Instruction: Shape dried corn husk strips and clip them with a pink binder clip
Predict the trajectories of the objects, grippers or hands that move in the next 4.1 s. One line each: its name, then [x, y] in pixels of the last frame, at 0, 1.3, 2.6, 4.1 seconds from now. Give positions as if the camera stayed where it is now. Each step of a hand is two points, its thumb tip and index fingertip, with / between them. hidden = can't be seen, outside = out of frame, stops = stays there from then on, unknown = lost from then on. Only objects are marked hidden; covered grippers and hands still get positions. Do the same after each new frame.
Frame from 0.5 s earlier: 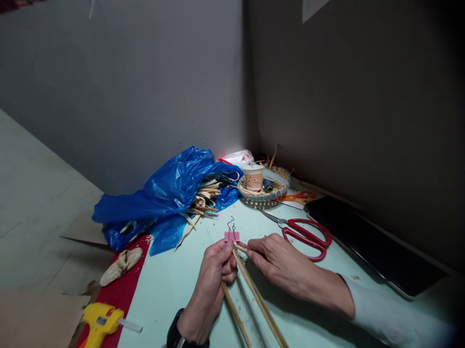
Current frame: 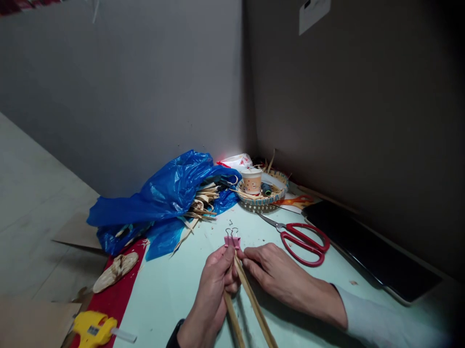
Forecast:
pink binder clip: [232, 242] [241, 243] [242, 243] [235, 236]
bunch of dried corn husk strips: [247, 290] [237, 291] [249, 295] [268, 276]
left hand: [237, 243]/[240, 255] [245, 244]/[241, 247] [240, 251]/[237, 265] [237, 227]/[234, 224]
right hand: [246, 259]/[252, 277] [238, 258]/[239, 264] [245, 256]/[259, 262] [239, 245]/[242, 251]

